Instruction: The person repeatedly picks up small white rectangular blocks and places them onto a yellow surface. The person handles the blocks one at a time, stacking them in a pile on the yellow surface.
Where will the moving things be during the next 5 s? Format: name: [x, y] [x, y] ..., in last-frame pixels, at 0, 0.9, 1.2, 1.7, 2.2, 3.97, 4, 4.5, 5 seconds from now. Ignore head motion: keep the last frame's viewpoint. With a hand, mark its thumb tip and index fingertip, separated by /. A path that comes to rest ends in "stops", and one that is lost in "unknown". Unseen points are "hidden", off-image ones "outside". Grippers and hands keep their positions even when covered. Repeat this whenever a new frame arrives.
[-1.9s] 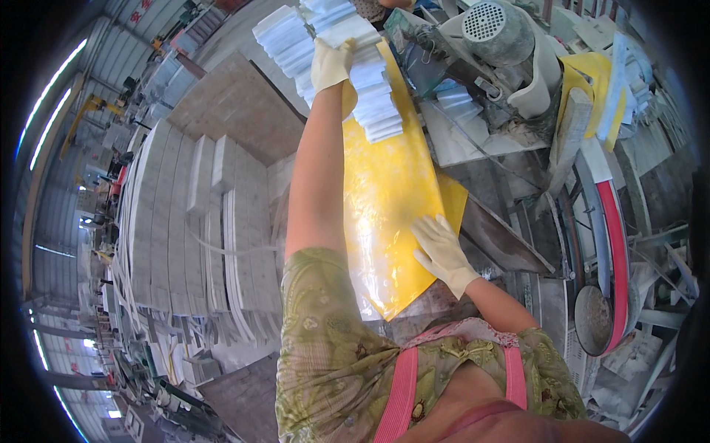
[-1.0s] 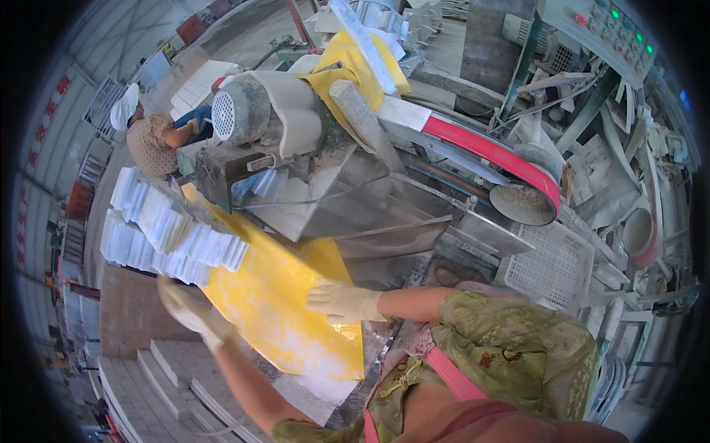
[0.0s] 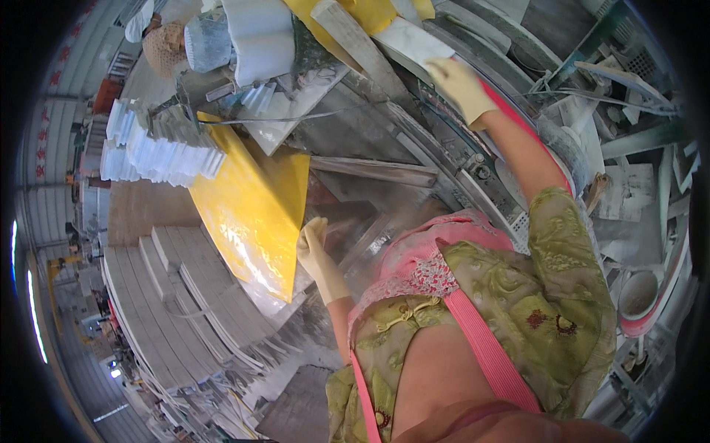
white stone block: [435, 55] [447, 82] [453, 85] [402, 85] [269, 284] outside stops
left hand: [306, 226]/[315, 221] [344, 201]/[350, 196] [350, 200]/[356, 194] [339, 191]/[345, 181] [271, 296]/[272, 280] outside outside outside outside
right hand: [430, 69]/[428, 63] [452, 95]/[441, 68] [468, 98]/[446, 71] [411, 69]/[405, 82] [265, 291]/[254, 289] [278, 312]/[278, 311] [278, 313]/[278, 311] [284, 316]/[283, 314] [283, 316]/[284, 313]

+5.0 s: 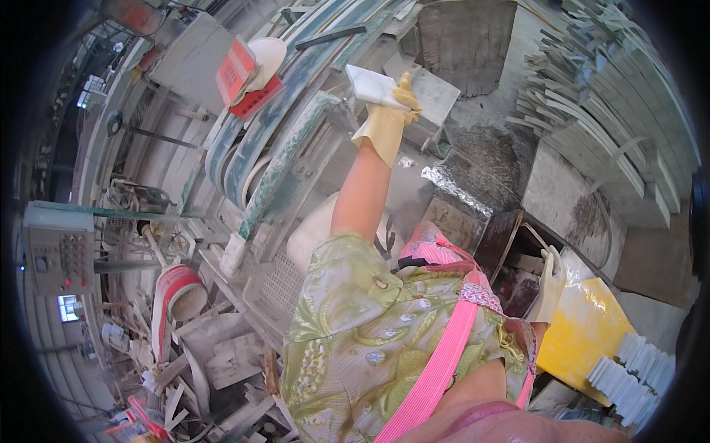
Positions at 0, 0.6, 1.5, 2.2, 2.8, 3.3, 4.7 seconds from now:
white stone block: [375, 87] [534, 205] [528, 189] [420, 76] [347, 64] [415, 87] [559, 333]
left hand: [369, 78]/[400, 75] [547, 206]/[551, 234] [529, 174]/[530, 180] [408, 77]/[417, 82] [330, 70]/[343, 71] [404, 86]/[414, 88] [562, 339]/[564, 324]
right hand: [551, 254]/[550, 247] [560, 212]/[539, 209] [560, 162]/[566, 149] [552, 190]/[559, 180] [534, 215]/[532, 209] [532, 238]/[532, 231] [380, 432]/outside

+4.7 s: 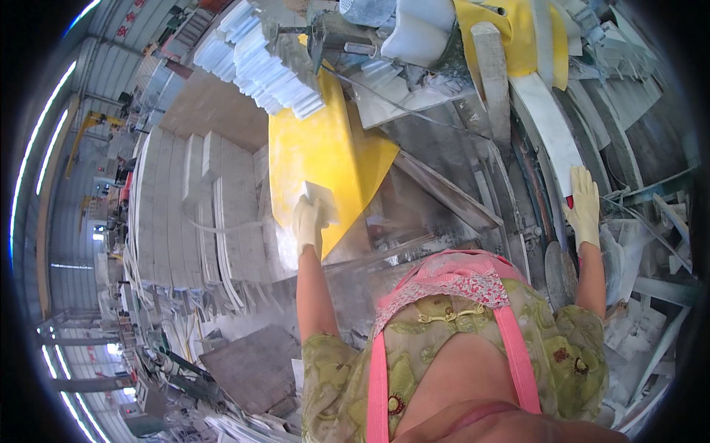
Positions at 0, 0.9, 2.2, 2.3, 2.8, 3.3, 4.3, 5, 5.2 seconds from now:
white stone block: [318, 203] [324, 209] [317, 213] [318, 210] [318, 207] [305, 217] [295, 230] [299, 222] [301, 222]
white stone block: [568, 179] [554, 146] [323, 210] [323, 208] [327, 203] [315, 214] [306, 227] [308, 221] [307, 219]
white stone block: hidden hidden [552, 138] [552, 138] [552, 138] [552, 138] [552, 138] [560, 203] [567, 231]
white stone block: hidden hidden hidden hidden hidden hidden hidden [540, 123] [538, 138]
left hand: [315, 198]/[311, 204] [322, 206]/[315, 207] [338, 223]/[322, 205] [339, 219]/[322, 204] [338, 210]/[314, 207] [323, 218]/[306, 217] [310, 230]/[298, 231] [318, 224]/[301, 224] [317, 217]/[293, 216]
right hand: [569, 202]/[575, 169] [556, 162]/[551, 129] [312, 234]/[313, 201] [316, 240]/[313, 206] [375, 210]/[374, 196] [526, 188]/[520, 190] [504, 91]/[529, 83] [531, 136]/[553, 133] [547, 158]/[564, 140]

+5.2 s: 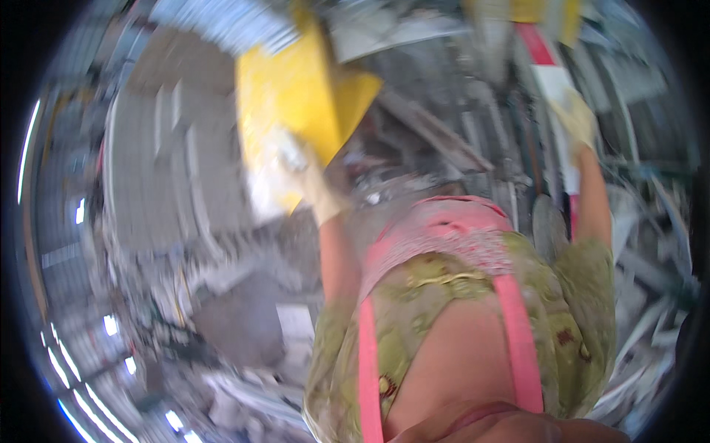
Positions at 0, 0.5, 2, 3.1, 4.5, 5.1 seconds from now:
white stone block: [571, 177] [581, 178] [448, 100] hidden hidden hidden
white stone block: [551, 81] [559, 97] [559, 97] [568, 110] [306, 152] [300, 145]
left hand: [307, 145]/[279, 147] [307, 137]/[282, 141] [305, 143]/[297, 145] [300, 133]/[276, 135] [302, 129]/[288, 121] [288, 141]/[264, 143]
right hand: [552, 103]/[570, 90] [575, 192]/[586, 162] [480, 85]/[468, 84] [570, 149]/[571, 116] [324, 166]/[320, 129] [318, 167]/[307, 137]

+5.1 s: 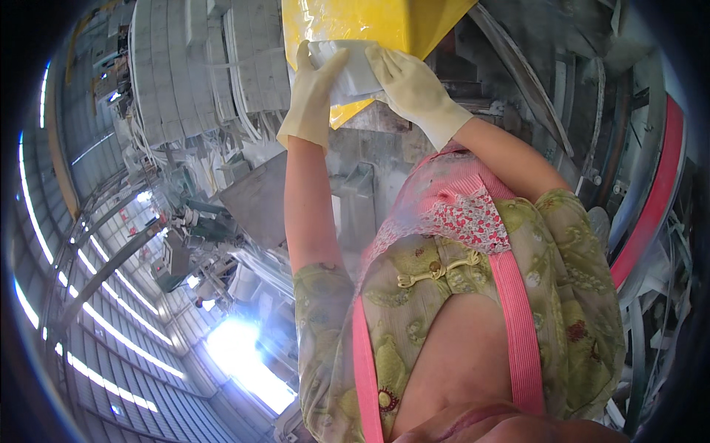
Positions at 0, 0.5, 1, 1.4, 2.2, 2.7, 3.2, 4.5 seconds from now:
white stone block: [336, 70] [332, 70] [330, 61] [335, 56] [337, 63] [349, 54] [350, 49] [354, 47]
white stone block: [345, 70] [341, 68] [337, 59] [345, 55] [346, 61] [356, 50] [358, 45] [362, 43]
white stone block: [362, 69] [359, 63] [351, 52] [363, 54] [365, 58] [356, 54] [337, 62] [349, 54]
left hand: [347, 52]/[314, 43] [364, 89]/[303, 62] [355, 69]/[316, 61] [360, 62]/[312, 61] [365, 68]/[319, 67] [379, 59]/[328, 59] [388, 54]/[336, 53] [389, 51]/[337, 53]
right hand: [382, 81]/[372, 47] [379, 86]/[371, 49] [371, 69]/[359, 58] [380, 74]/[375, 50] unknown

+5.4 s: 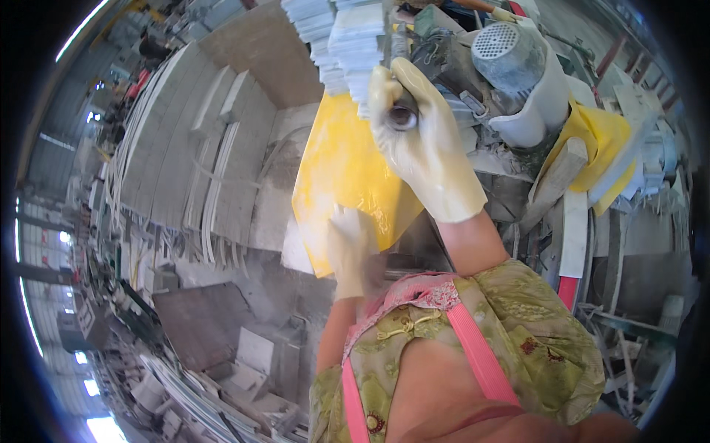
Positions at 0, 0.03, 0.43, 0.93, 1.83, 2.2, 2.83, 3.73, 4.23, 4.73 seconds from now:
white stone block: [345, 223] [347, 222] [338, 222] [333, 222] [325, 227] [329, 220] [338, 212] [337, 215] [339, 216] [346, 214]
white stone block: [352, 221] [353, 221] [345, 222] [342, 224] [332, 228] [338, 222] [345, 217] [345, 219] [347, 217] [353, 215]
white stone block: [362, 221] [363, 221] [357, 226] [354, 229] [346, 233] [349, 228] [354, 225] [356, 226] [359, 222] [364, 221]
gray metal pipe: [402, 94] [407, 99] [460, 155] [588, 106] [569, 101] hidden hidden hidden hidden hidden
small bunch of white stone blocks: hidden hidden hidden hidden hidden hidden [567, 281] [568, 246] [581, 239] [385, 206]
left hand: [367, 231]/[325, 219] [366, 231]/[325, 219] [359, 231]/[317, 220] [350, 230]/[313, 218] [344, 234]/[310, 221] [349, 228]/[311, 217] [357, 218]/[318, 205] [352, 220]/[323, 204] [362, 224]/[333, 217] [366, 216]/[336, 220]
right hand: [404, 65]/[402, 77] [405, 70]/[402, 83] [471, 221]/[472, 183] [589, 124]/[590, 115] [578, 114]/[577, 110] [588, 118]/[589, 114] [555, 321]/[571, 299] [563, 265]/[574, 241] [572, 239]/[581, 235] [375, 213]/[381, 206]

